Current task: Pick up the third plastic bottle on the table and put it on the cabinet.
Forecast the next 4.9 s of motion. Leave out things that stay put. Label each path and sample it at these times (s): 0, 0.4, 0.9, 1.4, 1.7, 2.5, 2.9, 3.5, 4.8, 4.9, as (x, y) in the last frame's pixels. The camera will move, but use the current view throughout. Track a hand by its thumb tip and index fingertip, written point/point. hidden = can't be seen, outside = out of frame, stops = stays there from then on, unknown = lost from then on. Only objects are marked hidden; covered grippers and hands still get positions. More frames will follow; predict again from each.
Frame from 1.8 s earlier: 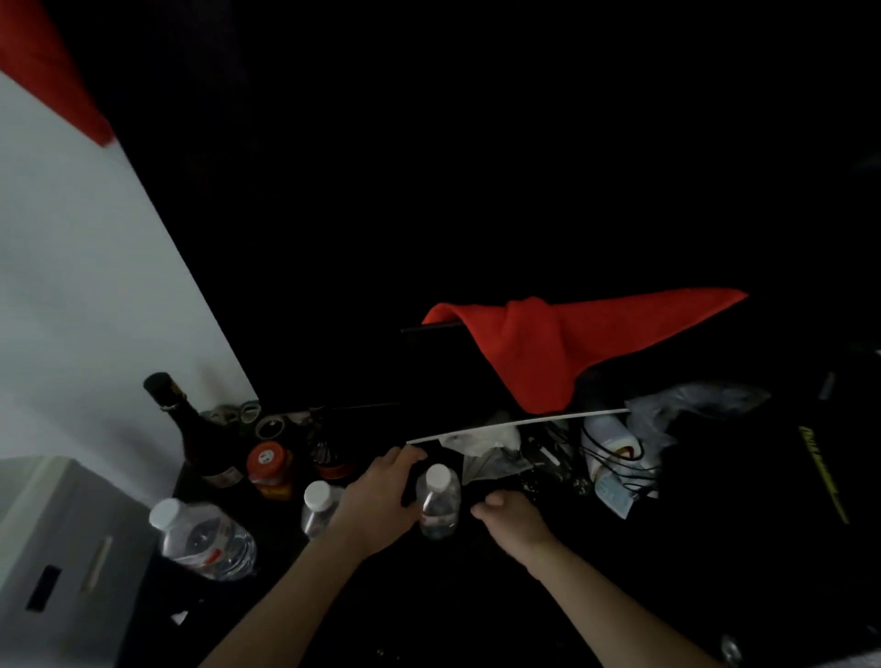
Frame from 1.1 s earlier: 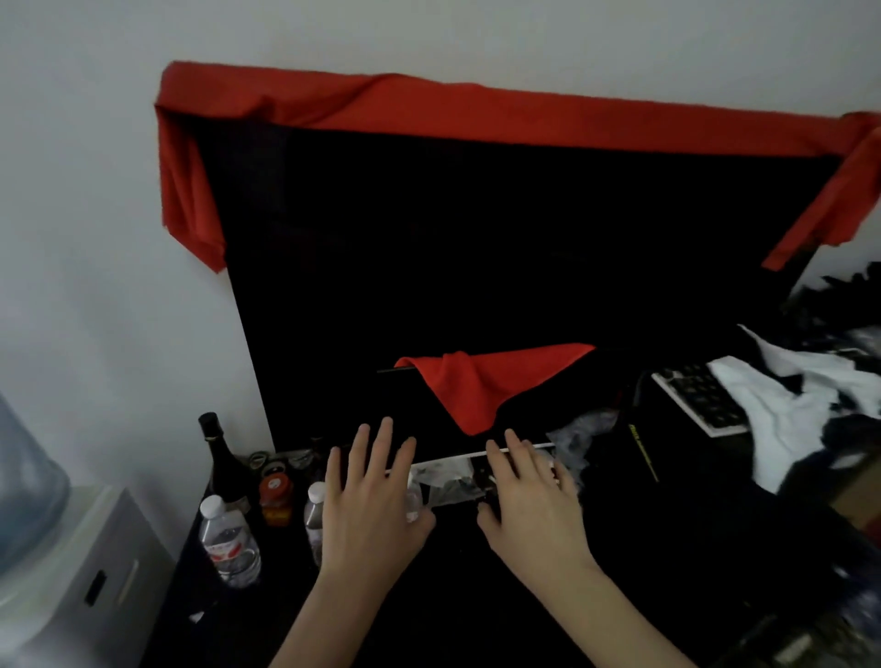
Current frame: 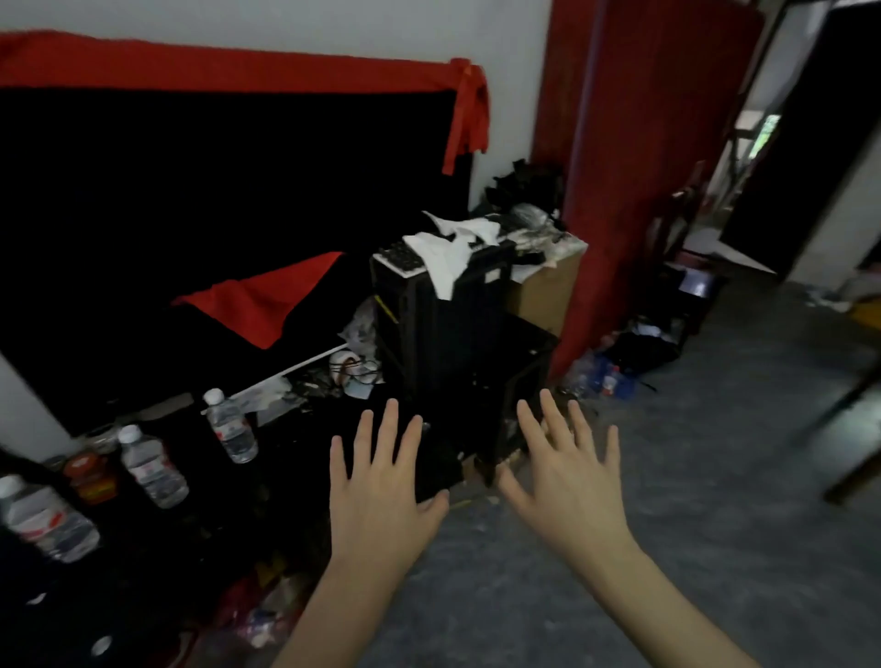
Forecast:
left hand: (445, 514)/(409, 436) (704, 516)/(677, 433) outside outside outside outside outside outside outside outside
right hand: (497, 469)/(522, 405) (830, 548)/(880, 489) outside outside outside outside outside outside outside outside

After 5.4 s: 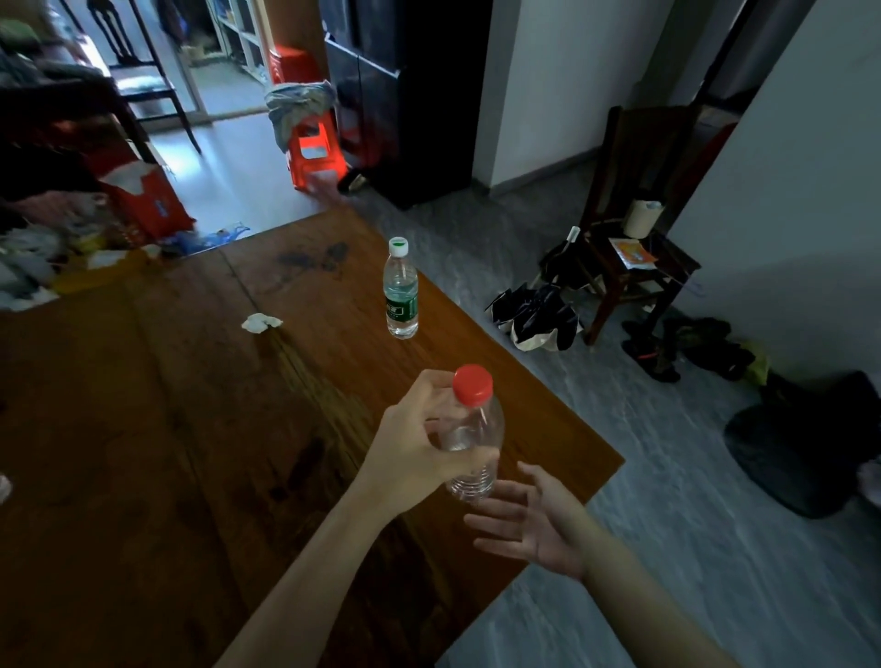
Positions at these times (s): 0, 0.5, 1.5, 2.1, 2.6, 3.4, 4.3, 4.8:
clear plastic bottle with red cap: (472, 435) (461, 429) outside hidden hidden hidden hidden hidden
left hand: (491, 454)/(471, 393) (480, 446)/(469, 380) outside unknown
right hand: (514, 468)/(486, 491) (504, 443)/(456, 471) outside unknown

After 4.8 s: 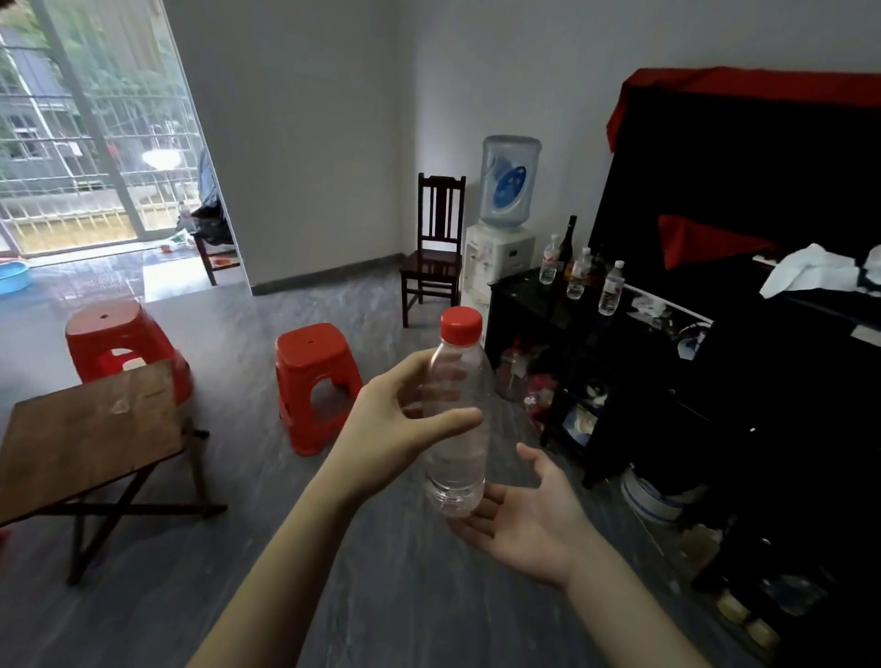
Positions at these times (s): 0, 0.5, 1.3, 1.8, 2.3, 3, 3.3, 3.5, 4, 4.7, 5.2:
clear plastic bottle with red cap: (457, 416) (502, 262) (459, 192) (491, 180) (538, 186) (560, 216) (562, 239) (563, 252) (566, 268) stops
left hand: (475, 417)/(466, 360) (513, 267)/(503, 235) (467, 196)/(464, 180) (497, 184)/(499, 170) (538, 193)/(545, 181) (560, 223)/(570, 214) (561, 243)/(571, 239) (562, 257)/(571, 252) (566, 273)/(573, 269) (562, 250)/(573, 244) (586, 235)/(599, 220)
right hand: (506, 447)/(453, 489) (521, 306)/(484, 341) (478, 230)/(453, 252) (506, 215)/(483, 230) (545, 221)/(525, 229) (570, 258)/(552, 261) (574, 274)/(557, 278) (575, 289)/(559, 295) (571, 295)/(563, 300) (579, 269)/(577, 276) (592, 238)/(615, 231)

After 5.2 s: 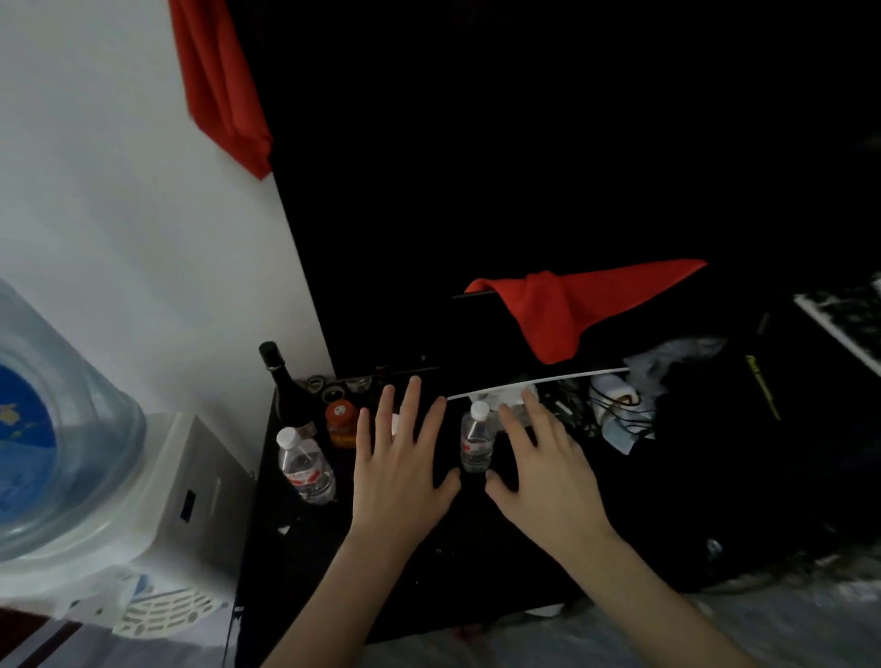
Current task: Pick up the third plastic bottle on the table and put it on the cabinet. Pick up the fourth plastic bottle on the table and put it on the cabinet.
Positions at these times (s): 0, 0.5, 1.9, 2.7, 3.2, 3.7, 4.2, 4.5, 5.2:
left hand: (456, 478)/(434, 405) (552, 551)/(544, 452) unknown
right hand: (490, 486)/(506, 418) (592, 551)/(646, 481) unknown

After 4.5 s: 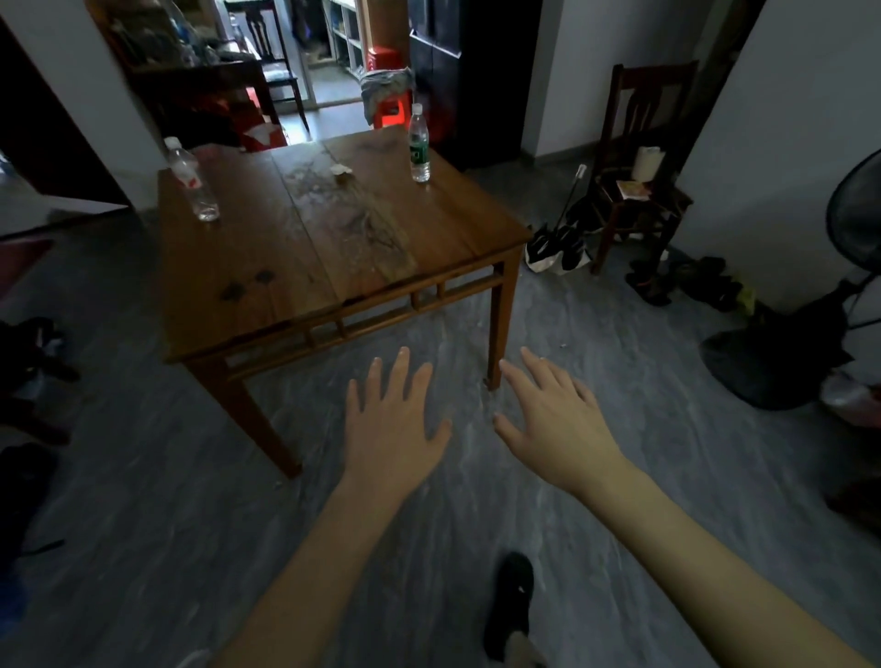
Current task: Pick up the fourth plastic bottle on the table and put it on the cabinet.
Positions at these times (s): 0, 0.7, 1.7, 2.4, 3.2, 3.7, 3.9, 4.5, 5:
plastic water bottle with green label: (418, 145) (418, 145) (418, 145) (418, 145) (418, 144) (411, 108) (412, 99) (395, 81) (340, 98)
left hand: (450, 410)/(425, 353) (465, 255)/(438, 227) (422, 174)/(404, 160) (426, 160)/(409, 154) (429, 145)/(412, 138) (421, 108)/(406, 101) (421, 98)/(406, 91) (406, 82)/(389, 69) (356, 99)/(332, 85)
right hand: (492, 412)/(504, 354) (496, 239)/(494, 211) (441, 170)/(441, 156) (436, 167)/(434, 161) (433, 168)/(431, 161) (434, 143)/(425, 155) (428, 129)/(417, 144) (414, 122)/(400, 142) (360, 144)/(353, 172)

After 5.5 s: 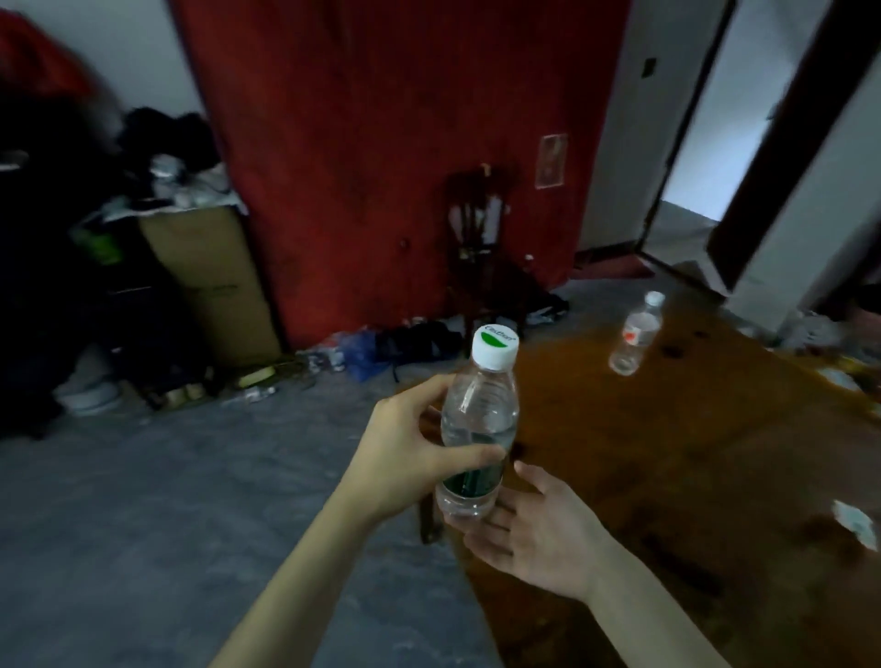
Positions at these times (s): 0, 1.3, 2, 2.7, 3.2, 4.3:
plastic water bottle with green label: (479, 426) hidden outside outside outside outside
right hand: (515, 463)/(471, 490) outside outside outside outside outside

